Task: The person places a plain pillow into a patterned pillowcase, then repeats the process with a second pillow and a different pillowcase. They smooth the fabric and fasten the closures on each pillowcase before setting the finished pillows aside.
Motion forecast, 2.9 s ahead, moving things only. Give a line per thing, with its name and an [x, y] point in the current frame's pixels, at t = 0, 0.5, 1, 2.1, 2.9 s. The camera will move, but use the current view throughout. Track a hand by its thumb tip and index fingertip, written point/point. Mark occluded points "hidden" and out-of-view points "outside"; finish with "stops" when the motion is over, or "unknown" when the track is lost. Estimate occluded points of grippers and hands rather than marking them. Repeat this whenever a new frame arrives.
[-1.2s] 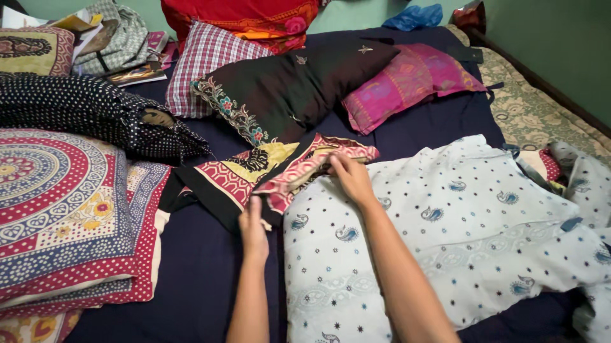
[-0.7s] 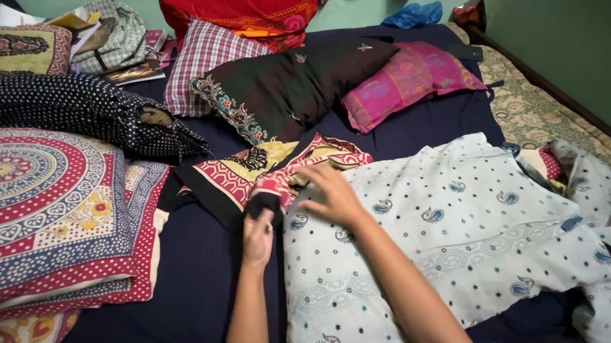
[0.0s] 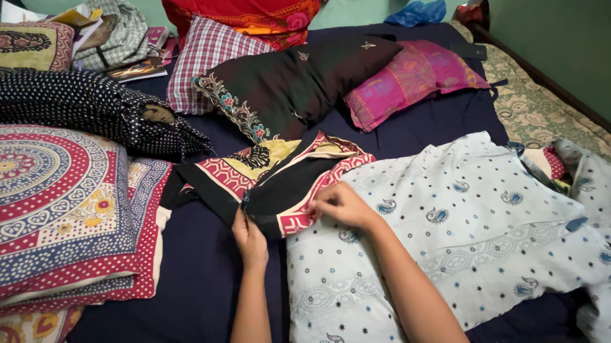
red, black and yellow patterned pillowcase: [272, 181] [273, 181] [274, 181] [272, 193] [273, 101]
left hand: [250, 209]/[252, 196] [234, 215]/[242, 184] [256, 219]/[241, 189] [309, 194]/[304, 173] [162, 18]/[161, 9]
right hand: [313, 204]/[316, 214] [331, 202]/[314, 192] [331, 206]/[325, 203] [290, 282]/[280, 287] [383, 50]/[375, 41]

